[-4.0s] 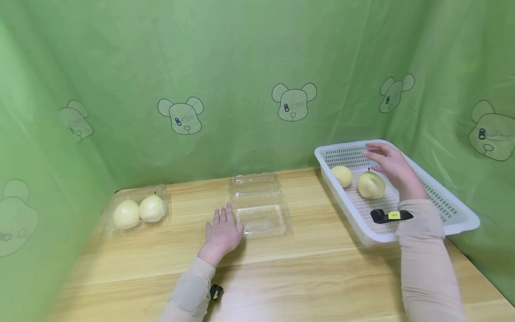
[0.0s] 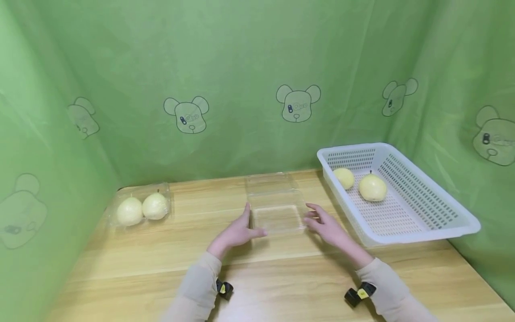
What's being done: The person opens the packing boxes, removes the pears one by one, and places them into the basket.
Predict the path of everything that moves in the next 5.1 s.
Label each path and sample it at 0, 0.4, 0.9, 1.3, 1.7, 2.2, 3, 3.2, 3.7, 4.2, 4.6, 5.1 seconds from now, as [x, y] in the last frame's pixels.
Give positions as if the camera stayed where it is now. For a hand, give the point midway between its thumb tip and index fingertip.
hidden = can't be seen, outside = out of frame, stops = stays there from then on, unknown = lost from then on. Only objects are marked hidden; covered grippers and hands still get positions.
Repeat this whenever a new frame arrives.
empty clear plastic clamshell box: [274, 205] [286, 203] [298, 201] [301, 200] stops
left hand: [269, 215] [280, 212] [294, 209] [298, 208] [285, 202] [246, 194] [177, 183] [156, 182] [126, 191] [120, 204] [126, 209] [136, 208]
right hand: [318, 210] [329, 208] [339, 207] [342, 208] [336, 214] [316, 216] [265, 207] [248, 204] [209, 208] [196, 205] [190, 202] [200, 201]

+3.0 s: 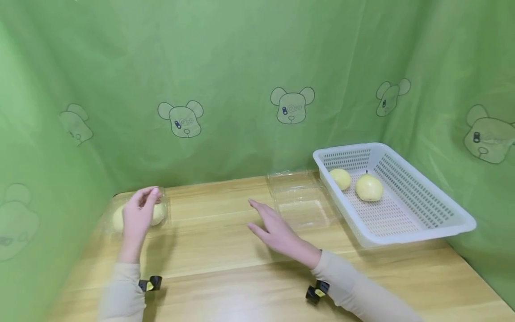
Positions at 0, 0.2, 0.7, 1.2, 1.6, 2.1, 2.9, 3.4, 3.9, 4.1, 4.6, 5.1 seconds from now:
clear plastic clamshell pear box: [140, 211] [140, 211] [140, 211] [140, 211] [138, 212] [146, 210] [176, 208] [193, 208] [210, 210] [215, 211] [225, 213] [227, 213]
yellow pear with dark stem: [158, 213] [158, 213] [158, 213] [158, 213] [150, 212] [158, 210] [188, 208] [205, 210] [222, 212] [227, 213] [238, 216] [240, 216]
yellow pear: [120, 217] [120, 217] [120, 217] [120, 217] [124, 217] [133, 215] [163, 212] [180, 212] [197, 213] [202, 214] [212, 217] [214, 217]
left hand: [172, 188] [151, 188] [121, 198] [115, 211] [121, 215] [131, 215] [162, 209] [179, 208] [197, 210] [202, 211] [212, 214] [210, 211]
right hand: [262, 210] [245, 208] [206, 213] [192, 209] [186, 207] [197, 205] [222, 206] [237, 211] [253, 214] [258, 215] [268, 218] [272, 212]

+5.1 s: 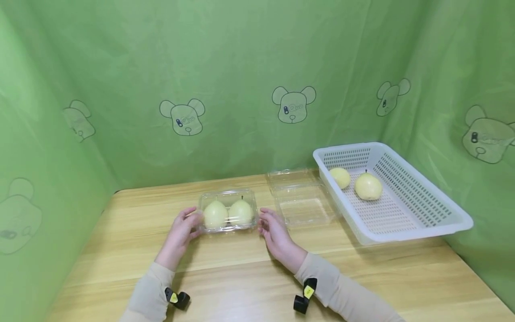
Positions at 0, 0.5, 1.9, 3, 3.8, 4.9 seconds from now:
left hand: [211, 209] [212, 208] [254, 229] stops
right hand: [273, 211] [269, 198] [263, 198] [263, 209] [265, 207] [259, 203]

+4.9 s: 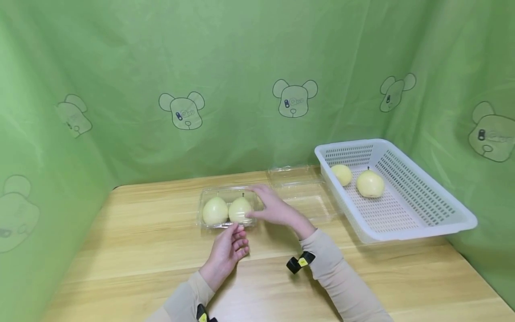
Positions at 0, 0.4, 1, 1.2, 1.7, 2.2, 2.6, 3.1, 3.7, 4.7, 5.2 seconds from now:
left hand: [254, 224] [253, 224] [246, 223] [241, 223] [237, 220] [238, 221] [239, 225] [243, 225] [230, 226] [218, 214] [220, 215]
right hand: [259, 200] [256, 211] [255, 211] [255, 210] [255, 209] [255, 203] [260, 189] [265, 180] [267, 173] [268, 176] [267, 179]

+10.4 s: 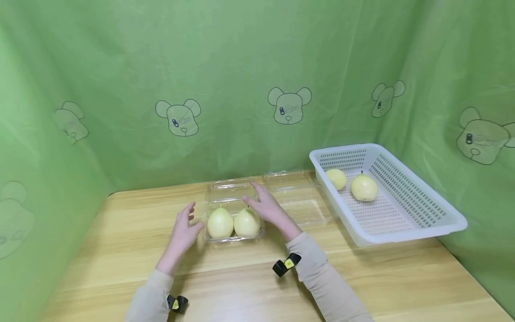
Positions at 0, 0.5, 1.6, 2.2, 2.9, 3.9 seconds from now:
yellow pear with dark stem: [247, 224] [247, 224] [245, 221] [244, 221] [245, 217] [252, 203]
right hand: [260, 188] [256, 204] [250, 221] [249, 220] [249, 216] [257, 202]

